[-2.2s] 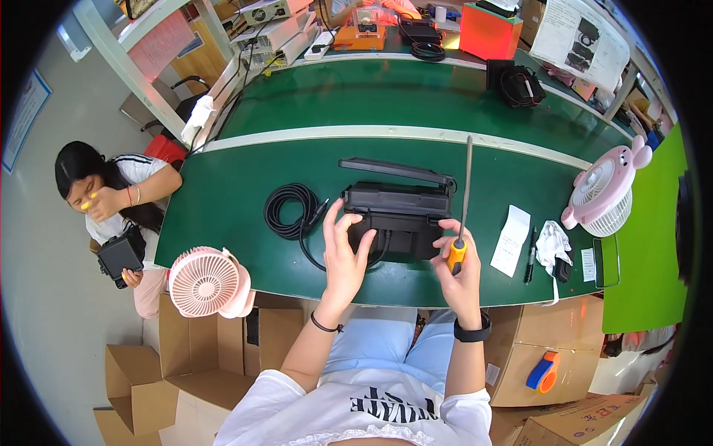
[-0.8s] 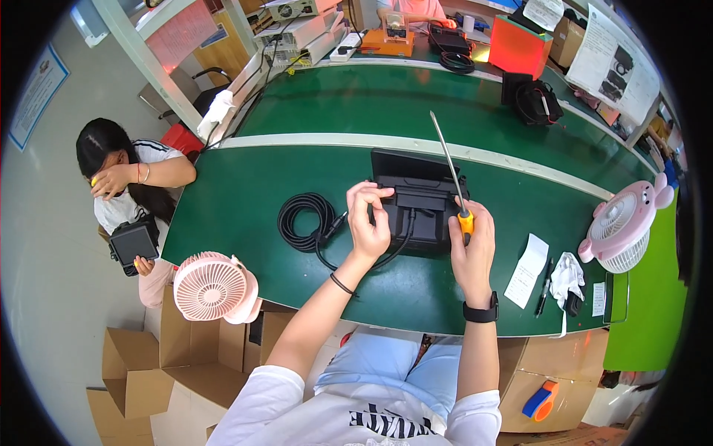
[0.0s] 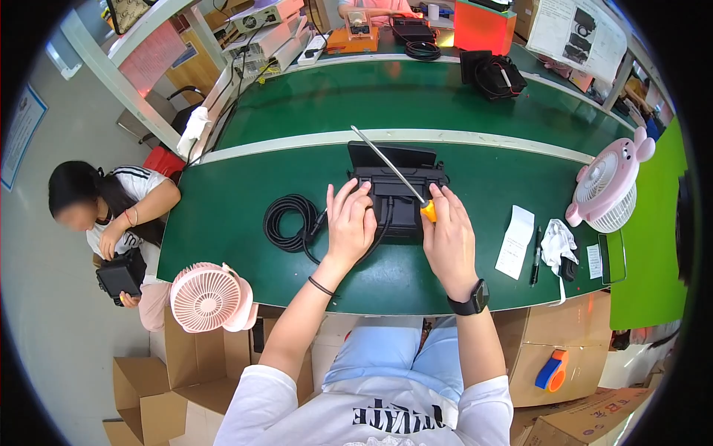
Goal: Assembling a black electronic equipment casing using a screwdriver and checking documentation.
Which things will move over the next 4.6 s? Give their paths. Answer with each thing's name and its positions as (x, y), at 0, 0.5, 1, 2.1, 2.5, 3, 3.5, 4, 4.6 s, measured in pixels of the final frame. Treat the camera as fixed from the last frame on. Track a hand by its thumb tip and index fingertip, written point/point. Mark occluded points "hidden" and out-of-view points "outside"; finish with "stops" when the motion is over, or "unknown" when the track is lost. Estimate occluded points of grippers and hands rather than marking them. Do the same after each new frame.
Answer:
yellow-handled screwdriver: (426, 205) (435, 209) (463, 270) (426, 276) (423, 277) (401, 285) (403, 279) (486, 277) (479, 243)
black case with solar panel: (397, 195) (403, 196) (407, 195) (408, 192) (409, 191) (407, 191) (409, 191) (416, 211) (323, 198)
left hand: (369, 209)/(369, 203) (394, 205)/(387, 182) (414, 187)/(412, 168) (389, 161)/(396, 162) (388, 161)/(394, 164) (387, 162)/(394, 164) (389, 161)/(395, 162) (412, 232)/(411, 204) (339, 238)/(335, 211)
right hand: (429, 214)/(435, 190) (428, 218)/(437, 191) (456, 284)/(467, 265) (441, 284)/(423, 269) (436, 288)/(419, 271) (411, 292)/(401, 274) (417, 289)/(401, 272) (471, 289)/(482, 267) (470, 255)/(479, 236)

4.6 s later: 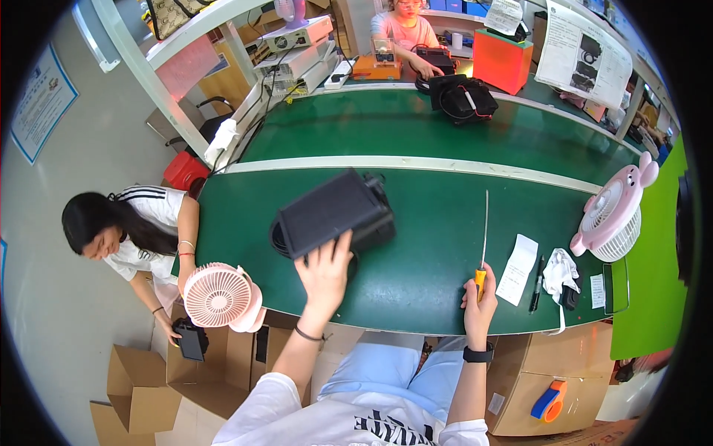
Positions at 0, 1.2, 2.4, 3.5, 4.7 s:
yellow-handled screwdriver: (481, 269) (482, 269) (483, 273) (464, 289) (490, 281)
black case with solar panel: (334, 215) (312, 191) (308, 200) (279, 184) (279, 184)
black case with solar panel: (462, 98) (462, 98) (462, 98) (462, 98) (446, 277)
coiled black cable: hidden hidden hidden (414, 97) (422, 269)
left hand: (348, 255)/(346, 229) (488, 400)/(482, 386) (313, 217)/(297, 191) (390, 101)/(389, 103) (376, 288)/(377, 281)
right hand: (472, 280)/(482, 262) (473, 280)/(485, 262) (472, 285)/(483, 266) (454, 296)/(465, 282) (481, 289)/(489, 273)

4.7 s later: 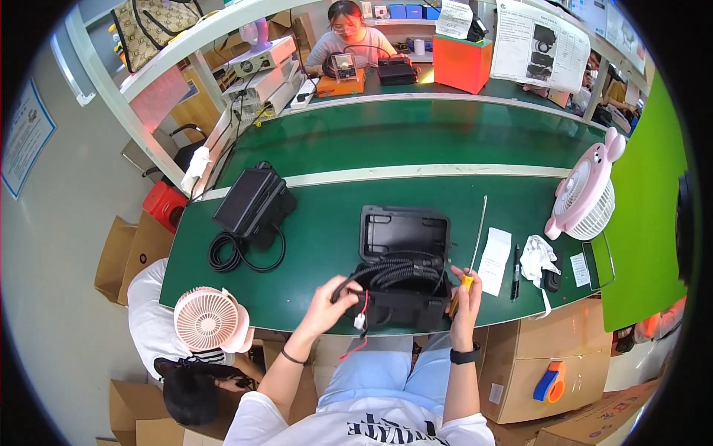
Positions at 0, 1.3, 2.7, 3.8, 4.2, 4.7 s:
yellow-handled screwdriver: (468, 277) (463, 305) (467, 321) (465, 248) (470, 241) (484, 247)
black case with solar panel: (403, 271) (403, 286) (404, 295) (405, 293) (403, 284) (406, 256)
coiled black cable: (399, 273) (297, 249) (315, 257) stops
left hand: (357, 296)/(357, 289) (280, 251)/(267, 235) (369, 350)/(373, 333) (410, 342)/(448, 325) (404, 339)/(435, 318) (413, 304)/(434, 282)
right hand: (459, 285)/(465, 269) (446, 319)/(463, 298) (449, 340)/(467, 312) (450, 261)/(466, 246) (448, 248)/(464, 232) (458, 244)/(475, 240)

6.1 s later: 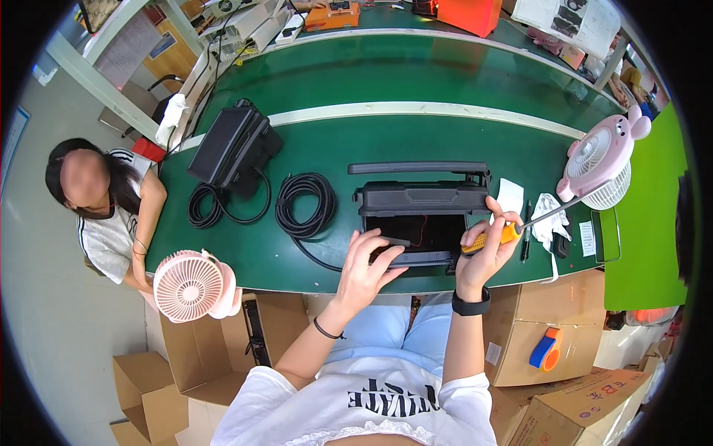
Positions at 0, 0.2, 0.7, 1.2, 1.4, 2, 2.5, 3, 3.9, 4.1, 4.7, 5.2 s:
yellow-handled screwdriver: (514, 231) (517, 234) (518, 237) (507, 226) (491, 241) (488, 232) (484, 236) (486, 241) (486, 215) (479, 197) (452, 182) (461, 184)
black case with solar panel: (419, 216) (418, 218) (419, 219) (412, 210) (409, 204) (411, 198) (409, 198) (411, 198) (410, 195) (412, 190) (409, 168) (411, 164)
left hand: (402, 268)/(400, 247) (402, 268)/(392, 252) (404, 269)/(386, 253) (400, 253)/(344, 212) (399, 238)/(345, 208) (393, 231)/(376, 217) (390, 230)/(365, 216) (390, 230)/(370, 214) (389, 220)/(368, 206) (391, 204)/(372, 190) (383, 167)/(377, 160) (366, 152)/(375, 150)
right hand: (500, 217)/(502, 214) (504, 219)/(505, 216) (504, 221)/(504, 218) (483, 224)/(486, 220) (472, 238)/(475, 236) (467, 228)/(471, 226) (463, 230)/(469, 226) (453, 233)/(472, 230) (454, 215)/(468, 210) (456, 194)/(467, 190) (449, 186)/(454, 170) (453, 179)/(458, 174)

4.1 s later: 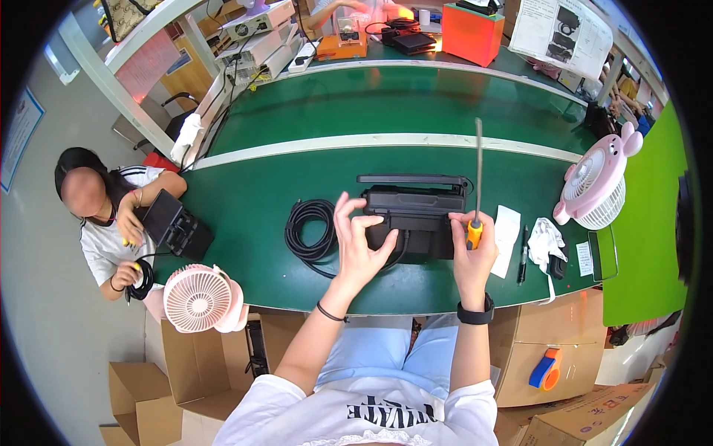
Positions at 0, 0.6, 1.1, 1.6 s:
yellow-handled screwdriver: (476, 223) (451, 210) (459, 212) (455, 206)
black case with solar panel: (413, 217) (411, 196) stops
left hand: (394, 230)/(376, 217) (387, 195)/(381, 189) (372, 182)/(380, 180) (390, 199)/(387, 179)
right hand: (454, 221)/(465, 217) (448, 213)/(453, 198) (452, 207)/(456, 202) (450, 202)/(454, 196)

